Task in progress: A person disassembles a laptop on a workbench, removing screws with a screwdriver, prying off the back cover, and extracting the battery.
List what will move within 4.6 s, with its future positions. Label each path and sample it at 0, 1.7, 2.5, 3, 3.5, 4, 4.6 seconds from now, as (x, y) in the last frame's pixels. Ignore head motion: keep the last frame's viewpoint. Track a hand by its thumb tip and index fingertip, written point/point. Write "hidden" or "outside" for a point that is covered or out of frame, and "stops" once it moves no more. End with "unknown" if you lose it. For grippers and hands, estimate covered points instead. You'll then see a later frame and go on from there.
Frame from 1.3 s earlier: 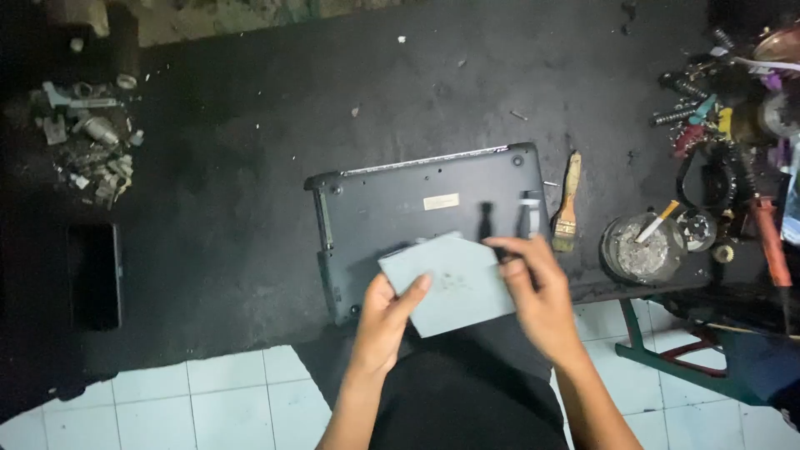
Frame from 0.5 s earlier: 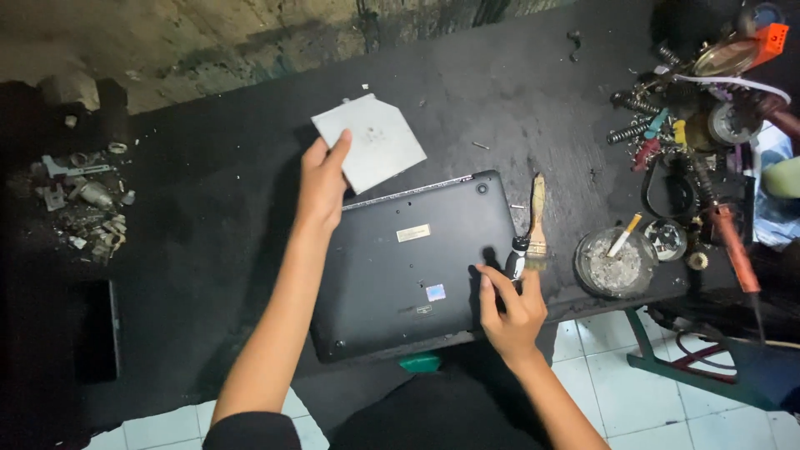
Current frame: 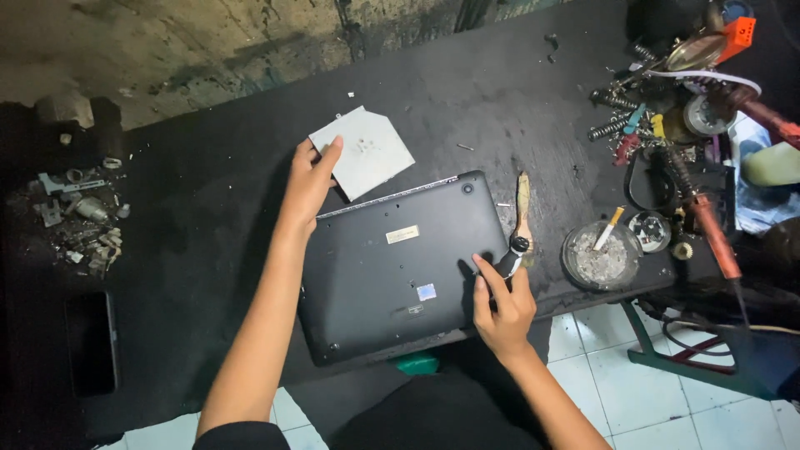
black and white screwdriver: (512, 259) (517, 263) (525, 264) (550, 196) (513, 160) stops
left hand: (351, 132)/(321, 137) outside/(486, 447) (359, 279)/(330, 243) (350, 261)/(318, 230) stops
right hand: (485, 277)/(476, 264) (492, 276)/(485, 262) (503, 286)/(496, 258) (513, 201)/(592, 174) (492, 166)/(539, 134) (483, 170)/(538, 135) (487, 174)/(528, 140)

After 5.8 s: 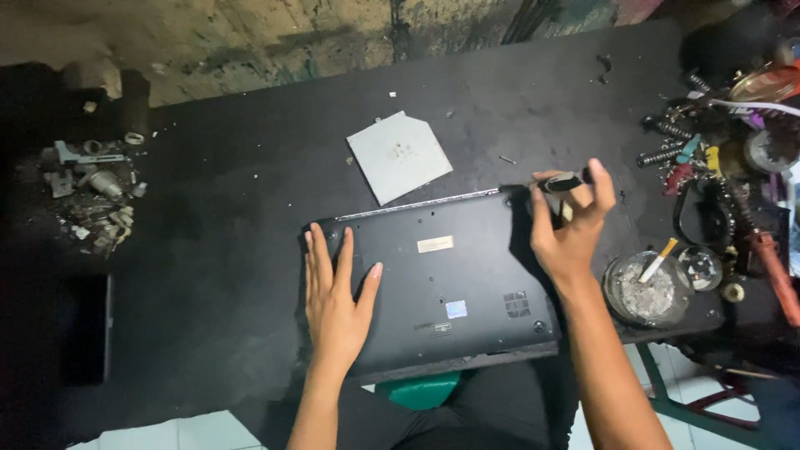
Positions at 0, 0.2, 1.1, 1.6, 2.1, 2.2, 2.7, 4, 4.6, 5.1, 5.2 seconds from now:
black and white screwdriver: (558, 183) (527, 183) (444, 202) (443, 202) (370, 191) (368, 196) (355, 215) (315, 213) (310, 214) (373, 175) (435, 155)
left hand: (378, 270)/(347, 231) (379, 271)/(347, 232) (383, 274)/(349, 240) (383, 274)/(350, 243) (384, 273)/(351, 238) (384, 274)/(350, 240) (381, 273)/(352, 246) (379, 277)/(346, 254) (380, 277)/(344, 246) stops
right hand: (540, 189)/(598, 159) (497, 204)/(556, 154) (435, 215)/(445, 180) (440, 217)/(446, 183) (374, 212)/(379, 160) (372, 216)/(372, 168) (361, 231)/(343, 198) (319, 230)/(299, 192) (318, 231)/(293, 196) (353, 193)/(358, 181) (403, 170)/(448, 158)

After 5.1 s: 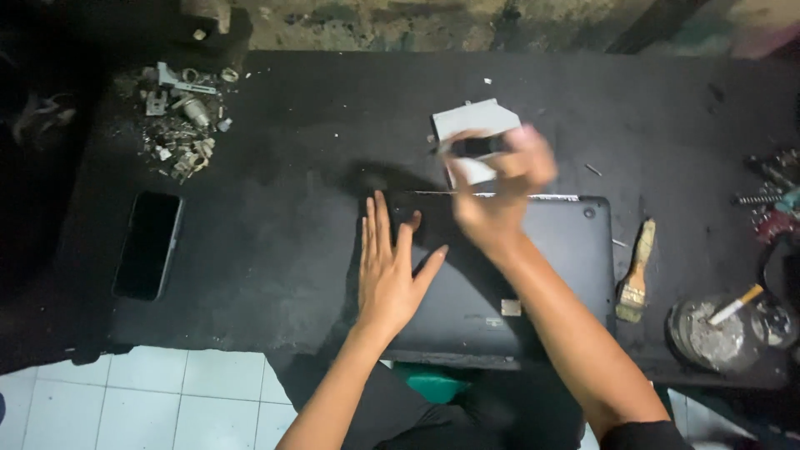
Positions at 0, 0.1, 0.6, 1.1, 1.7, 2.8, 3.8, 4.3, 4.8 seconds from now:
black and white screwdriver: (478, 146) (565, 132) (550, 284) (513, 305) (511, 297) (514, 300) (680, 317) (654, 306) (647, 303)
right hand: (448, 162)/(465, 148) (513, 146)/(595, 133) (519, 294)/(585, 272) (491, 303)/(522, 303) (502, 299)/(520, 286) (492, 302)/(518, 293) (639, 309)/(732, 313) (616, 299)/(695, 298) (614, 305)/(682, 292)

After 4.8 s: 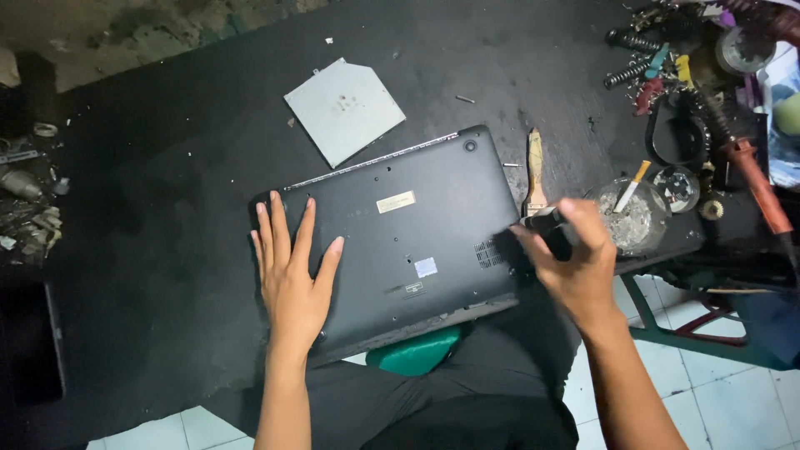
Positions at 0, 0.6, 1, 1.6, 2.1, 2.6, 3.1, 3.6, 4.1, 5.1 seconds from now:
black and white screwdriver: (542, 220) (535, 221) (593, 259) (561, 280) (584, 295) (499, 299) (512, 310) (411, 325) (399, 329) (317, 344)
left hand: (339, 243)/(311, 203) (340, 243)/(313, 203) (339, 243)/(312, 203) (339, 244)/(312, 204) (338, 243)/(312, 201) (337, 242)/(311, 200) (339, 243)/(311, 202) (340, 242)/(312, 201) (312, 275)/(294, 216) (315, 325)/(295, 213)
right hand: (520, 231)/(563, 199) (512, 232)/(553, 208) (560, 267)/(633, 237) (535, 280)/(600, 263) (547, 298)/(617, 288) (481, 303)/(521, 299) (491, 311)/(533, 323) (413, 334)/(422, 325) (404, 327)/(397, 335) (327, 350)/(310, 337)

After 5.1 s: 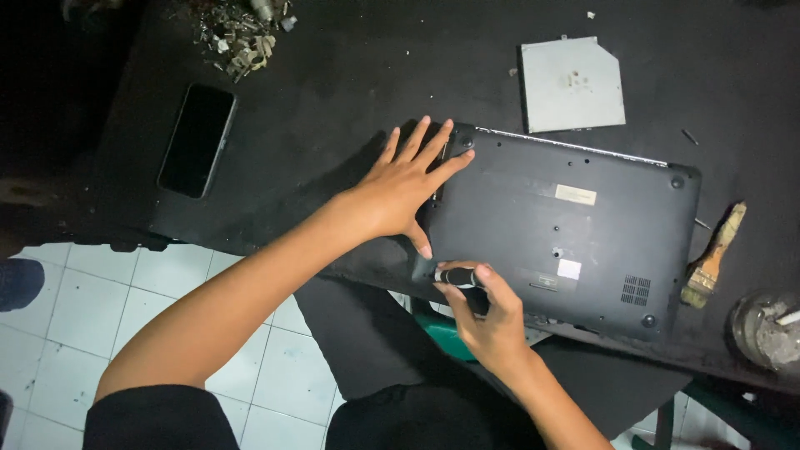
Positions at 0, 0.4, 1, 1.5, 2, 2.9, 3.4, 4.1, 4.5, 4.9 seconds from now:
black and white screwdriver: (458, 276) (431, 284) (435, 281) (474, 189) (428, 200) (438, 198) (437, 192) (505, 192) (778, 270) (643, 254)
left hand: (422, 260)/(470, 154) (425, 260)/(463, 140) (424, 257)/(463, 140) (425, 259)/(462, 141) (423, 265)/(460, 143) (417, 251)/(457, 144) (418, 250)/(456, 143) (414, 258)/(457, 144) (437, 247)/(447, 183) (480, 223)/(445, 166)
right hand: (447, 287)/(477, 266) (435, 288)/(426, 281) (441, 282)/(435, 275) (458, 207)/(510, 155) (437, 212)/(427, 189) (433, 207)/(419, 189) (433, 208)/(422, 188) (479, 199)/(532, 177) (748, 238)/(764, 226) (629, 280)/(630, 233)

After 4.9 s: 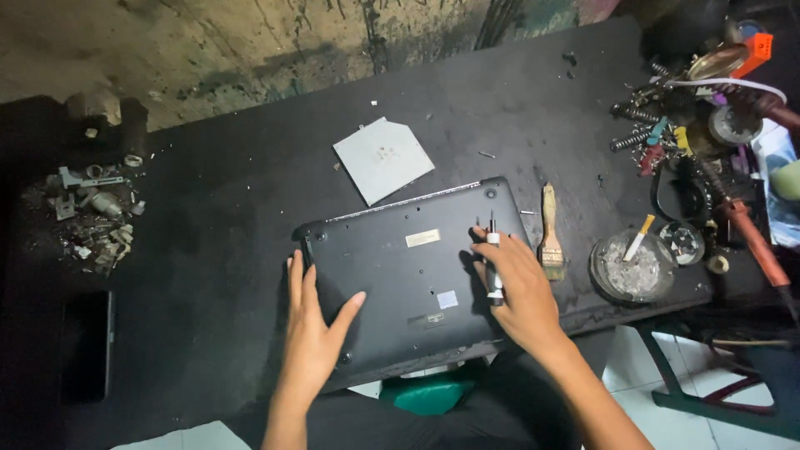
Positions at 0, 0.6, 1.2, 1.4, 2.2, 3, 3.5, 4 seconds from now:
black and white screwdriver: (494, 262) (515, 216) (582, 178) stops
wooden-handled paintbrush: (550, 234) (550, 234) (550, 234) (555, 210) (511, 180) (550, 291) (498, 193) (509, 282)
left hand: (358, 300)/(313, 265) (402, 274)/(377, 230) stops
right hand: (499, 287)/(474, 252) (519, 248)/(500, 203) (551, 227)/(558, 196) (546, 226)/(567, 206) (521, 189)/(516, 174) (547, 291)/(538, 291) (512, 214)/(511, 208) (504, 302)/(511, 295)

